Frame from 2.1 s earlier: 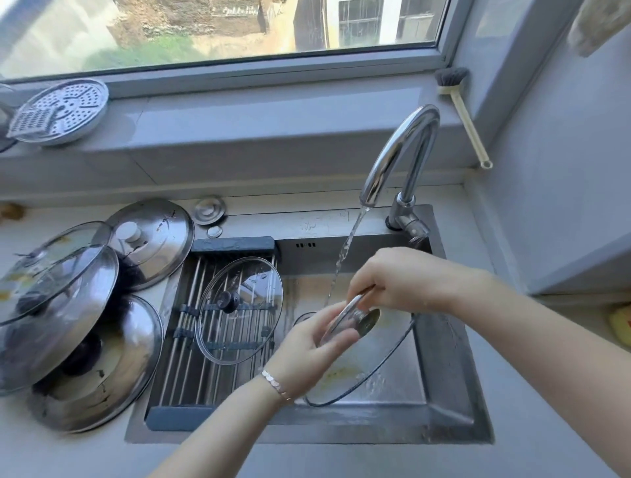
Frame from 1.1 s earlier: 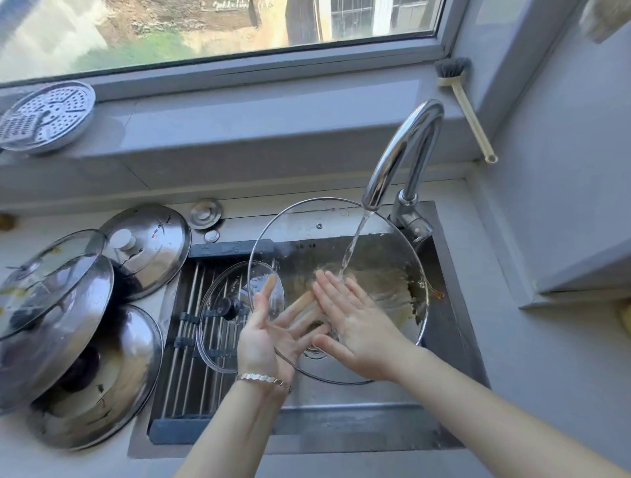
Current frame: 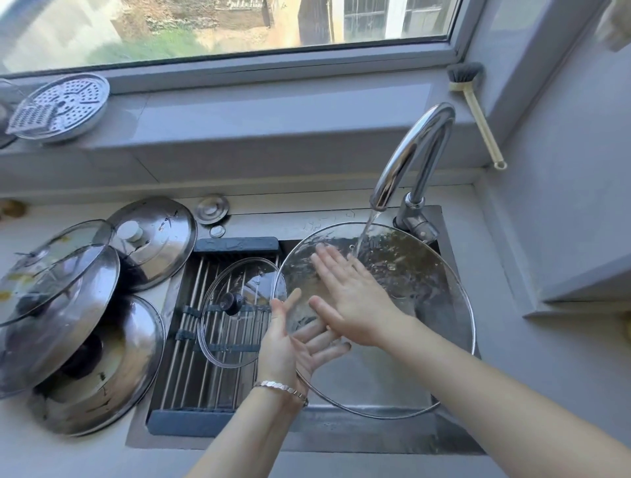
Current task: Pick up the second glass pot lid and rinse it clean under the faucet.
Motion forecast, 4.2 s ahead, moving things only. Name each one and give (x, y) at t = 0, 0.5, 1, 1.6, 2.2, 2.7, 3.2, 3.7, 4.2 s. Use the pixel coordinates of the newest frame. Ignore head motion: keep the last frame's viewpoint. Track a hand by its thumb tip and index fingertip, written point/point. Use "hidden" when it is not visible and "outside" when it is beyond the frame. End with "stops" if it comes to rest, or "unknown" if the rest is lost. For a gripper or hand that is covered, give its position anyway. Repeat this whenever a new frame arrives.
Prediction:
large glass lid with round steel knob: (375, 320) (370, 284) (344, 269) (324, 279) (314, 307) (364, 329) (352, 284) (340, 317) (370, 333)
left hand: (275, 294)/(305, 287) (269, 279)/(304, 266) (249, 279)/(281, 260) (237, 277)/(269, 264) (278, 260)/(283, 260) (284, 310)/(309, 320) (275, 290)/(299, 293) (297, 317)/(300, 315) (348, 319)/(349, 315)
right hand: (312, 294)/(315, 247) (282, 308)/(273, 264) (296, 349)/(287, 314) (361, 304)/(367, 255) (370, 356)/(379, 331) (427, 282)/(418, 296) (435, 240)/(420, 238) (327, 389)/(319, 326) (374, 312)/(364, 308)

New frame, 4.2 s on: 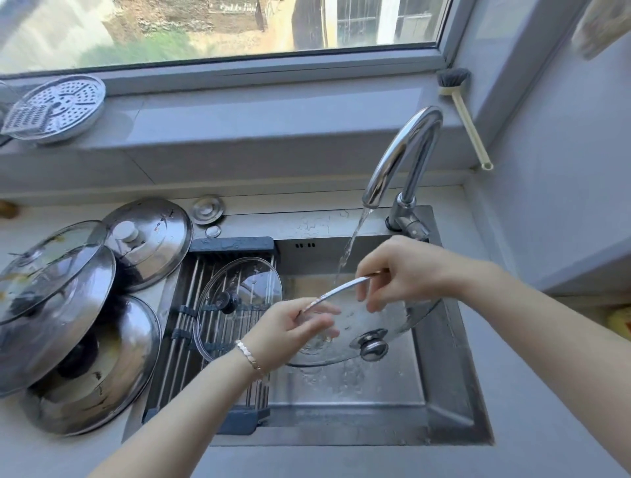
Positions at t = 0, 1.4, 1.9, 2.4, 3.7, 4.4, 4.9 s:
large glass lid with round steel knob: (363, 325) (326, 308) (316, 305) (315, 315) (305, 338) (237, 337) (236, 341)
small glass lid with black knob: (238, 309) (238, 309) (238, 309) (238, 309) (238, 309) (238, 309) (224, 313)
left hand: (342, 312)/(343, 309) (262, 275)/(278, 294) (291, 270)/(297, 289) (296, 270)/(302, 291) (179, 359)/(185, 367) (128, 356)/(131, 362) (29, 288)/(34, 281)
right hand: (367, 305)/(357, 301) (388, 297)/(377, 315) (402, 247)/(397, 240) (333, 289)/(335, 279) (266, 318)/(285, 306) (197, 338)/(216, 323) (155, 299)/(167, 291)

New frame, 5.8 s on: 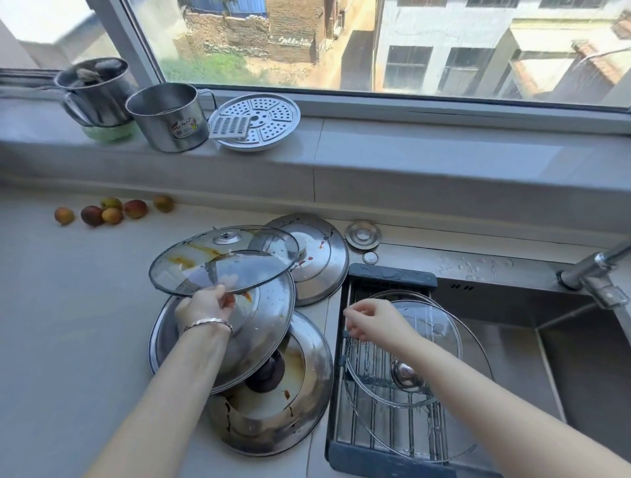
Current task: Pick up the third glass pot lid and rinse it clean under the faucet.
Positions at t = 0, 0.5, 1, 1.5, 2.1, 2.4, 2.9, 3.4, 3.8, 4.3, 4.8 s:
dark-rimmed glass lid with flat metal disc: (225, 259) (387, 315) (510, 367) (491, 353) (504, 342) (515, 345) (522, 356) (537, 373) (534, 374) (536, 374) (542, 364)
chrome faucet handle: (607, 294) (607, 294) (607, 294) (623, 298) (618, 293) (623, 295) outside stops
left hand: (229, 289)/(222, 283) (341, 357)/(339, 341) (477, 329)/(514, 368) (524, 313)/(548, 347) (525, 284)/(553, 322) (532, 285)/(562, 323) (543, 294)/(572, 334) (547, 307)/(579, 348) (548, 307)/(580, 349) (558, 306)/(584, 347) (553, 300)/(580, 342)
right hand: (345, 309)/(340, 313) (490, 309)/(464, 324) outside (630, 302)/(620, 327) (608, 302)/(604, 324) (616, 309)/(597, 331) (606, 313)/(593, 283) (581, 316)/(549, 278) (562, 305)/(553, 273) (566, 298)/(541, 265) (551, 281)/(540, 251)

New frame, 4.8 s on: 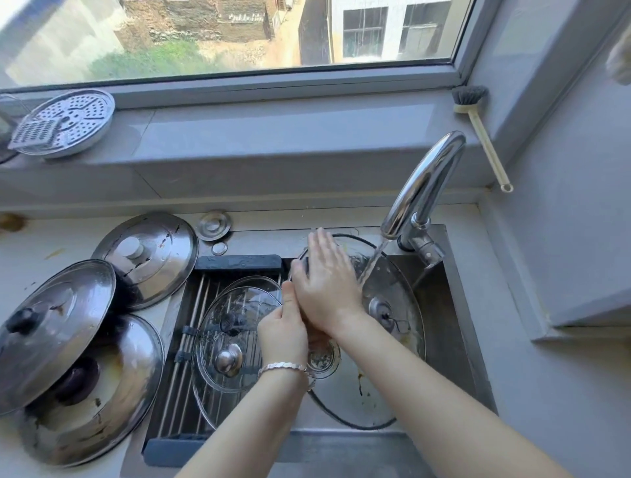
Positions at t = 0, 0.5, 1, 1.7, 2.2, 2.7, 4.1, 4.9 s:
dark-rimmed glass lid with flat metal disc: (359, 330) (357, 326) (322, 297) (319, 307) (335, 326) (348, 326) (362, 323) (377, 342)
left hand: (291, 275)/(320, 312) (279, 276)/(313, 308) (242, 281)/(284, 298) (235, 297)/(279, 313) (243, 288)/(281, 319) (335, 308)/(356, 325) (287, 305)/(296, 283) (288, 317)/(303, 301)
right hand: (294, 256)/(309, 225) (301, 270)/(311, 236) (299, 357)/(302, 311) (343, 322)/(363, 280) (360, 264)/(365, 238) (362, 386)/(361, 314) (345, 323)/(356, 274) (341, 277)/(363, 243)

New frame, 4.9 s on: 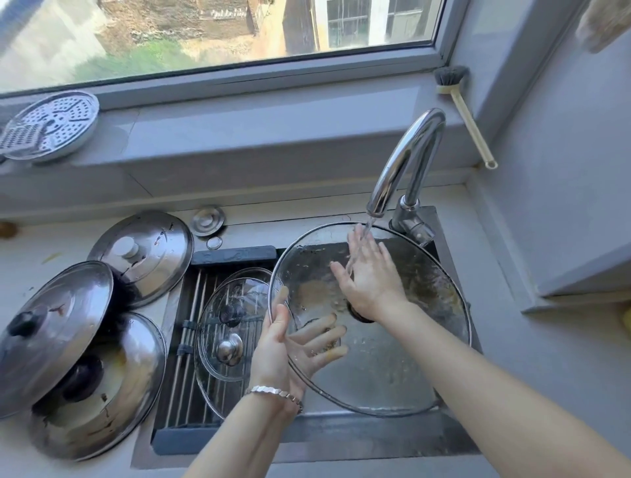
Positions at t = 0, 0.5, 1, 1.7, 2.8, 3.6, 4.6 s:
dark-rimmed glass lid with flat metal disc: (370, 318) (370, 324) (345, 291) (318, 281) (347, 352) (354, 310) (382, 308)
left hand: (283, 300)/(296, 284) (294, 307)/(302, 291) (268, 300)/(277, 278) (244, 291)/(259, 270) (294, 303)/(297, 307) (293, 303)/(294, 316) (362, 323)/(346, 328)
right hand: (333, 261)/(353, 227) (317, 274)/(329, 237) (296, 322)/(295, 272) (350, 340)/(353, 293) (384, 340)/(385, 347) (417, 277)/(417, 275) (393, 280)/(387, 274)

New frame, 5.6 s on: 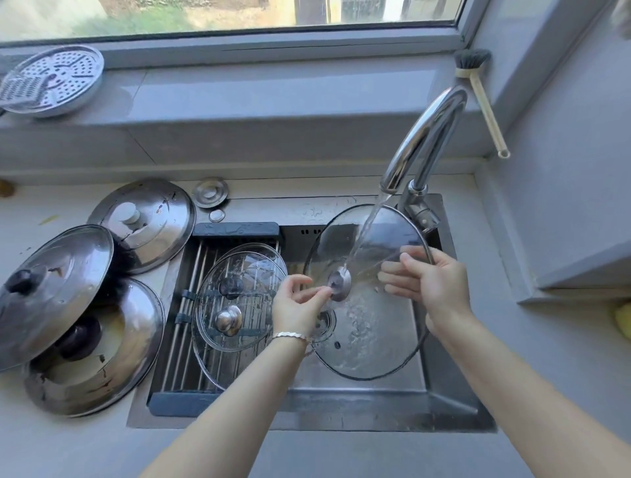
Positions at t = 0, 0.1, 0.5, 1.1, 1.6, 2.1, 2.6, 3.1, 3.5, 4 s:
dark-rimmed glass lid with flat metal disc: (367, 292) (373, 291) (374, 296) (323, 271) (377, 288) (322, 274) (323, 285) (334, 319) (333, 297) (301, 331)
left hand: (333, 291)/(316, 285) (319, 290)/(296, 277) (294, 264)/(298, 281) (237, 241)/(263, 264) (282, 280)/(293, 303) (261, 222)/(270, 259) (274, 228)/(280, 263) (305, 241)/(313, 275) (265, 273)/(288, 293) (191, 337)/(195, 344)
right hand: (402, 257)/(400, 252) (425, 265)/(424, 260) (443, 284)/(436, 275) (394, 268)/(386, 272) (428, 236)/(441, 254) (404, 246)/(403, 235) (354, 260)/(358, 273) (355, 278)/(376, 317) (356, 266)/(373, 297) (305, 287)/(341, 315)

